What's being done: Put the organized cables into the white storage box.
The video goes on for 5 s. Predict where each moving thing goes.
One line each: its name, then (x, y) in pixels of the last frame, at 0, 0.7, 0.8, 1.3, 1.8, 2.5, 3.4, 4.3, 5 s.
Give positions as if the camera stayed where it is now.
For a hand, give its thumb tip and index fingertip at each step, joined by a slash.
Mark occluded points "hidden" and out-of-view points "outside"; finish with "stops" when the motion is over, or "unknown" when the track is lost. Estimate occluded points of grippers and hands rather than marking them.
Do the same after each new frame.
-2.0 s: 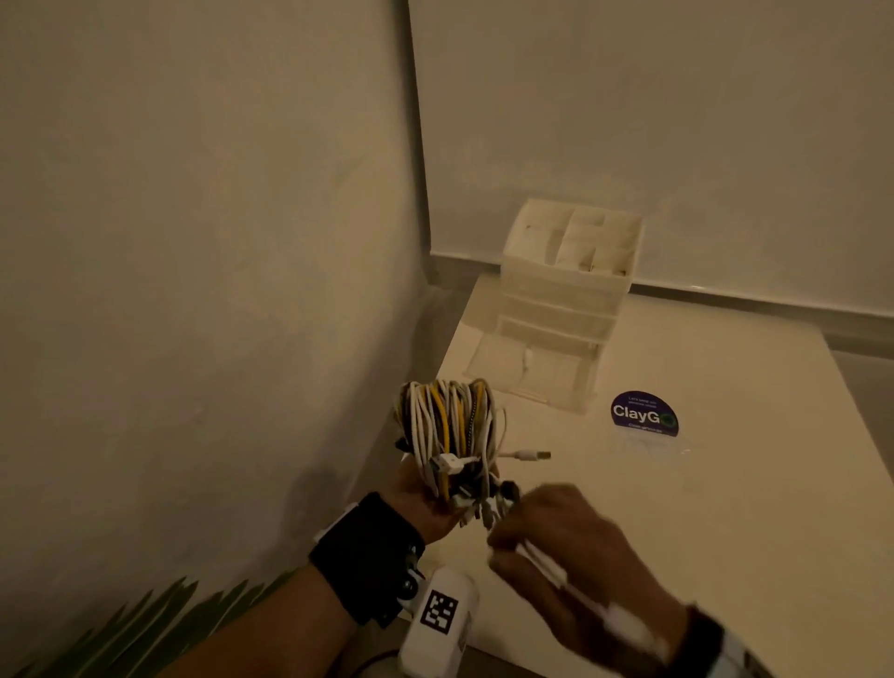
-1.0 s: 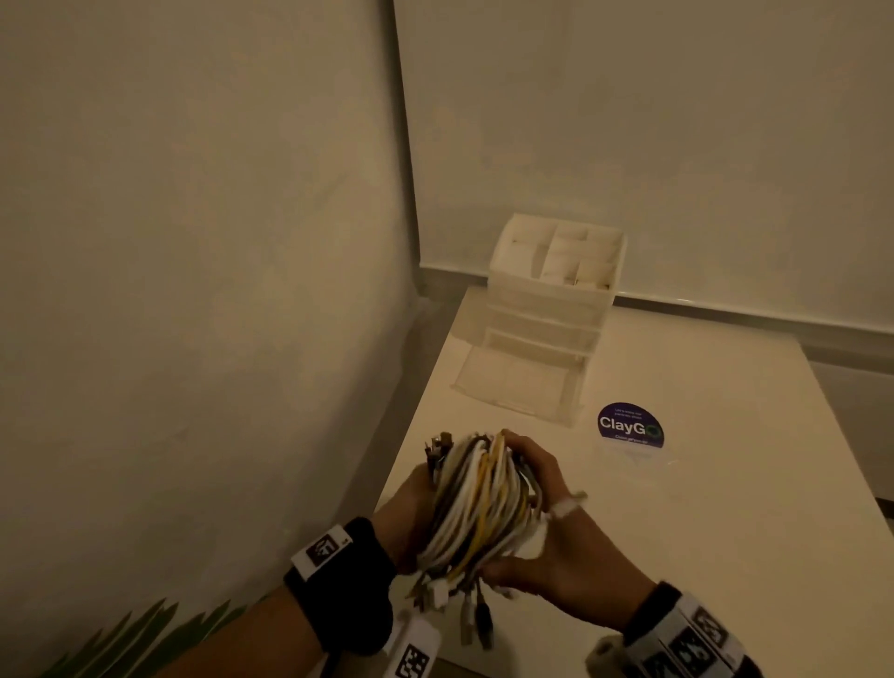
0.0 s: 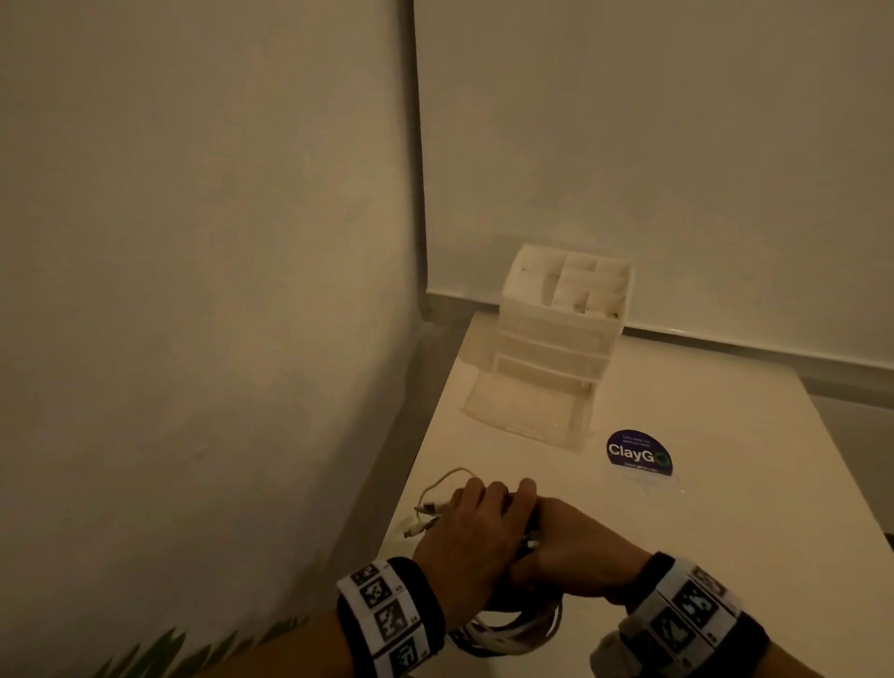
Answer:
coiled bundle of white, black and yellow cables: (510, 608) (514, 612) (523, 610) (537, 576) (590, 522) (632, 499) (632, 519) (555, 478) (544, 384)
left hand: (518, 563)/(530, 489) (530, 624)/(582, 512) (531, 633)/(582, 496) (537, 578)/(554, 464) (546, 434)/(557, 447) (656, 436)/(620, 435) (599, 460)/(611, 454) (555, 415)/(567, 438) (532, 349)/(537, 371)
right hand: (496, 572)/(480, 527) (514, 614)/(488, 564) (520, 619)/(495, 565) (531, 571)/(534, 519) (596, 512)/(591, 482) (642, 501)/(625, 457) (652, 524)/(622, 494) (570, 476)/(551, 422) (556, 385)/(558, 389)

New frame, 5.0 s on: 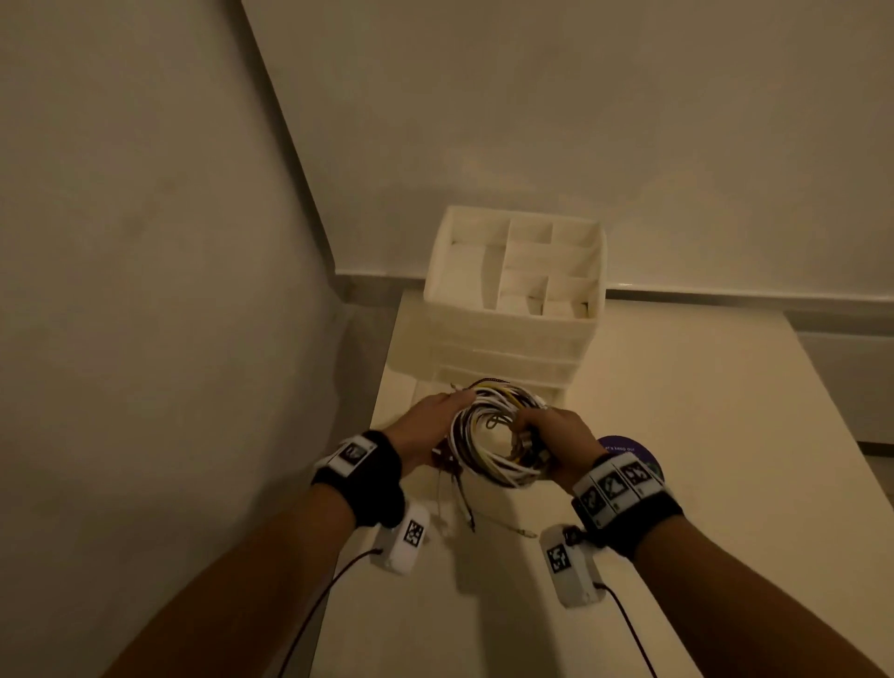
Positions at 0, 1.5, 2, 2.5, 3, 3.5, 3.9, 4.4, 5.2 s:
coiled bundle of white, black and yellow cables: (497, 432) (492, 413) (493, 417) (494, 410) (495, 407) (499, 413) (498, 415) (499, 416) (507, 417)
left hand: (475, 388)/(486, 410) (482, 453)/(490, 387) (485, 453)/(501, 434) (493, 442)/(490, 428) (490, 438)/(488, 392) (486, 417)/(480, 381) (484, 416)/(483, 380) (478, 423)/(498, 386) (480, 413)/(489, 372)
right hand: (514, 431)/(517, 435) (510, 410)/(533, 389) (506, 419)/(531, 386) (498, 439)/(528, 383) (493, 433)/(513, 385) (492, 436)/(511, 382) (500, 417)/(511, 381) (505, 421)/(513, 380) (541, 407)/(547, 386)

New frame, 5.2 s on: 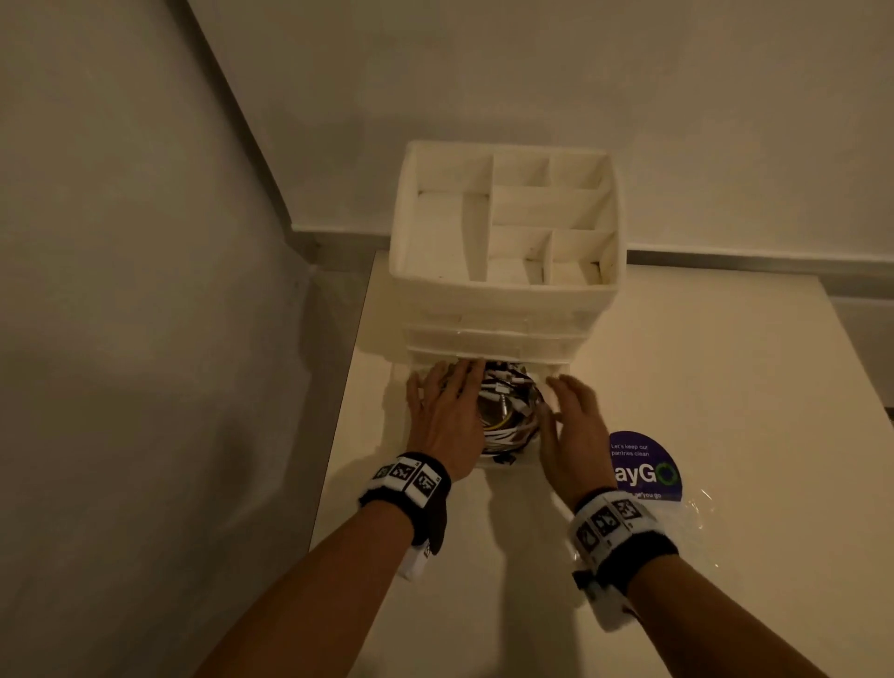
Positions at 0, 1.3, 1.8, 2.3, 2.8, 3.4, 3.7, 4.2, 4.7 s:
coiled bundle of white, black and yellow cables: (500, 410) (486, 405) (488, 405) (484, 402) (482, 406) (487, 405) (484, 405) (488, 402) (491, 399)
left hand: (468, 409)/(478, 359) (428, 352)/(418, 336) (485, 367)/(411, 341) (472, 365)/(394, 334) (459, 351)/(424, 338) (471, 353)/(416, 334) (462, 359)/(424, 339) (479, 376)/(408, 344) (478, 371)/(412, 351)
right hand: (542, 404)/(549, 377) (533, 358)/(574, 346) (500, 362)/(569, 365) (497, 365)/(564, 365) (499, 360)/(553, 368) (510, 369)/(564, 369) (516, 366)/(565, 371) (505, 382)/(563, 372) (508, 368)/(567, 367)

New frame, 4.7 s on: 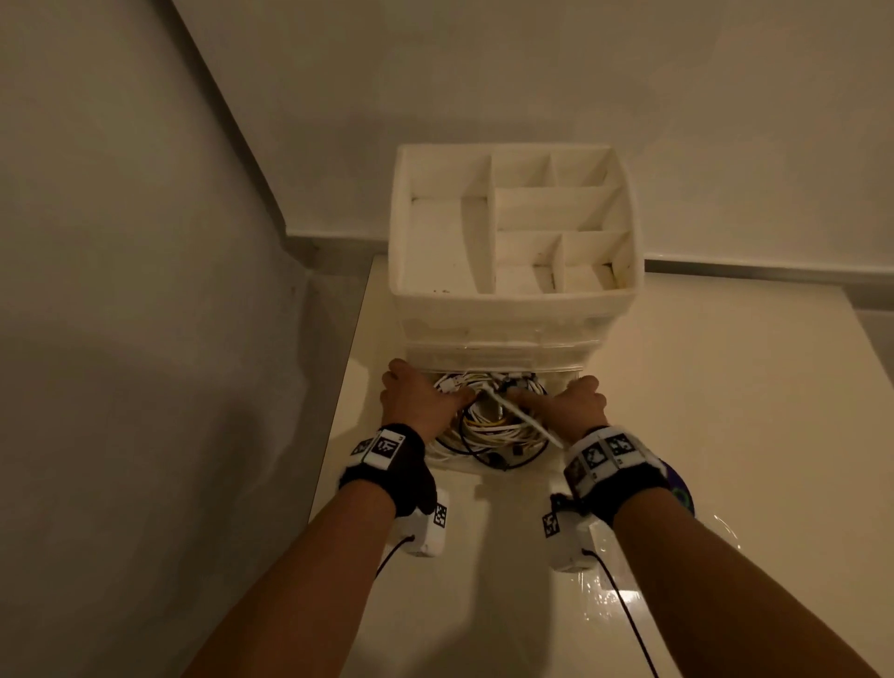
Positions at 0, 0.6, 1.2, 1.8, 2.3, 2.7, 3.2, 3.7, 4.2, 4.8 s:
coiled bundle of white, black and yellow cables: (490, 418) (490, 416) (500, 410) (488, 405) (488, 404) (490, 406) (490, 403) (495, 400) stops
left hand: (477, 389)/(408, 365) (485, 365)/(403, 355) (487, 367)/(404, 351) (511, 503)/(507, 473) (471, 441)/(461, 444) (446, 411)/(442, 395) (453, 409)/(440, 381) (454, 402)/(457, 361) (450, 424)/(474, 363) (466, 411)/(488, 379)
right hand: (509, 386)/(573, 384) (507, 369)/(566, 377) (554, 359)/(580, 352) (526, 442)/(523, 437) (496, 473)/(495, 456) (516, 460)/(513, 450) (491, 455)/(488, 453) (487, 469)/(478, 453) (518, 490)/(484, 442) (521, 482)/(489, 442)

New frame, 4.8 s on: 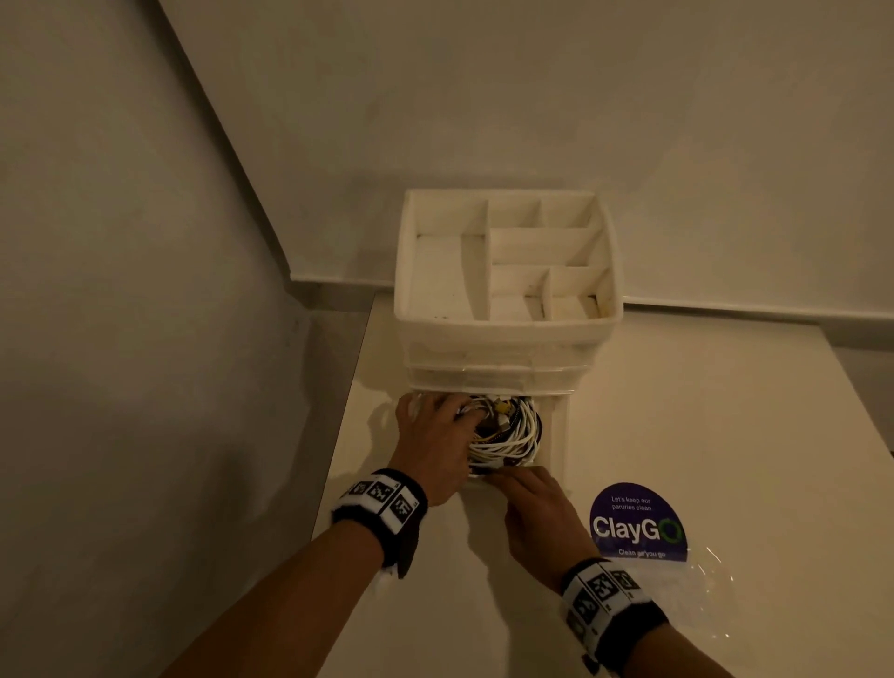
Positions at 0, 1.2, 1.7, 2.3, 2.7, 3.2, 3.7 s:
coiled bundle of white, black and yellow cables: (493, 432) (486, 427) (486, 427) (488, 423) (489, 410) (482, 407) hidden
translucent plastic drawer: (483, 439) (489, 438) (488, 436) (494, 434) (498, 421) (496, 416) (490, 409)
left hand: (462, 444)/(484, 414) (426, 396)/(428, 372) (428, 390)/(425, 367) (469, 430)/(421, 373) (466, 405)/(424, 373) (444, 436)/(426, 373) (429, 397)/(420, 387)
right hand: (516, 515)/(485, 475) (554, 410)/(569, 392) (558, 421)/(553, 387) (541, 462)/(564, 385) (537, 441)/(569, 394) (539, 435)/(566, 393) (539, 409)/(570, 402)

